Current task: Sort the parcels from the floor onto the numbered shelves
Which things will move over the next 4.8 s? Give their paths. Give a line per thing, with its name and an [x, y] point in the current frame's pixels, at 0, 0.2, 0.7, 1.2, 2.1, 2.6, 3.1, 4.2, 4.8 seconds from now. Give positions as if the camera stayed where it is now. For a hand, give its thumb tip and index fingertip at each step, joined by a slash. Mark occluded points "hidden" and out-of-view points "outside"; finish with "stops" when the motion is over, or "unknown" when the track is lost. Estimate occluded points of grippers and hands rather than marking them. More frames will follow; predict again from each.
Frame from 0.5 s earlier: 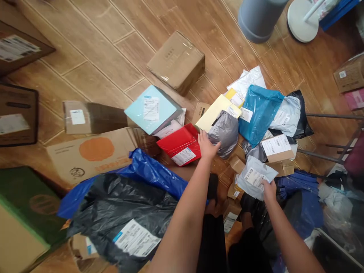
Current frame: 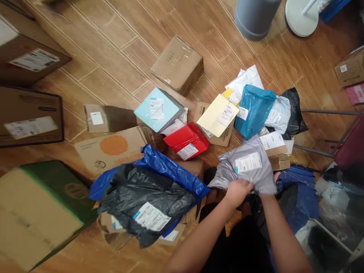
grey plastic mailer: [246, 168] [231, 196] [115, 249] [114, 231] [134, 204] [139, 202] stops
teal plastic parcel: [254, 111] [254, 111] [254, 111] [254, 111] [254, 111] [254, 111] [252, 109] outside outside
left hand: [246, 187]/[247, 188] [232, 218]/[228, 224] [146, 266]/[155, 264] [163, 193]/[164, 194] [138, 253]/[143, 249] [169, 218]/[175, 199] [198, 200]/[195, 190] unknown
right hand: [268, 168]/[257, 167] [256, 170]/[249, 170] [159, 205]/[155, 199] [163, 225]/[171, 193] [223, 185]/[226, 184] [237, 161]/[241, 160] [244, 127]/[261, 124] [243, 270]/[239, 237] unknown

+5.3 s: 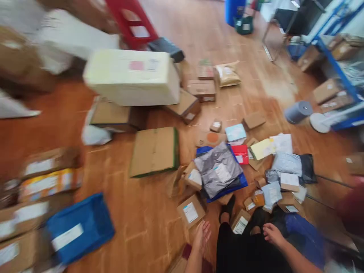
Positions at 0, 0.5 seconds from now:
left hand: [205, 222]/[205, 221] [248, 206]/[248, 202]
right hand: [261, 227]/[264, 229] [292, 188]/[293, 187]

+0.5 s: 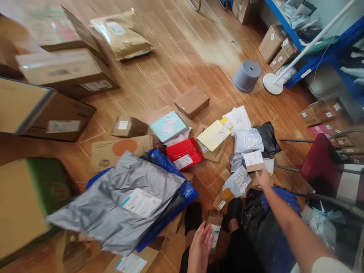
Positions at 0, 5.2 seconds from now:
small pale blue mailer: [237, 183] [251, 230]
large pale blue-white mailer: [249, 141] [228, 236]
silver-grey plastic mailer: [237, 161] [225, 187]
left hand: [202, 229]/[203, 222] [207, 208]/[216, 209]
right hand: [257, 171]/[258, 168] [253, 194]/[251, 191]

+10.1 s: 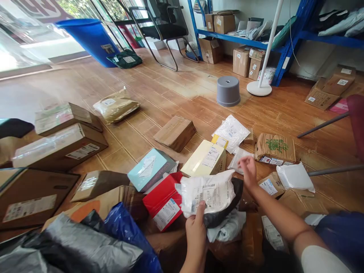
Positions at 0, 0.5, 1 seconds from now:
black and white labelled pouch: [209, 197] [207, 216] [203, 241]
small white packet: [240, 159] [233, 171] [225, 185]

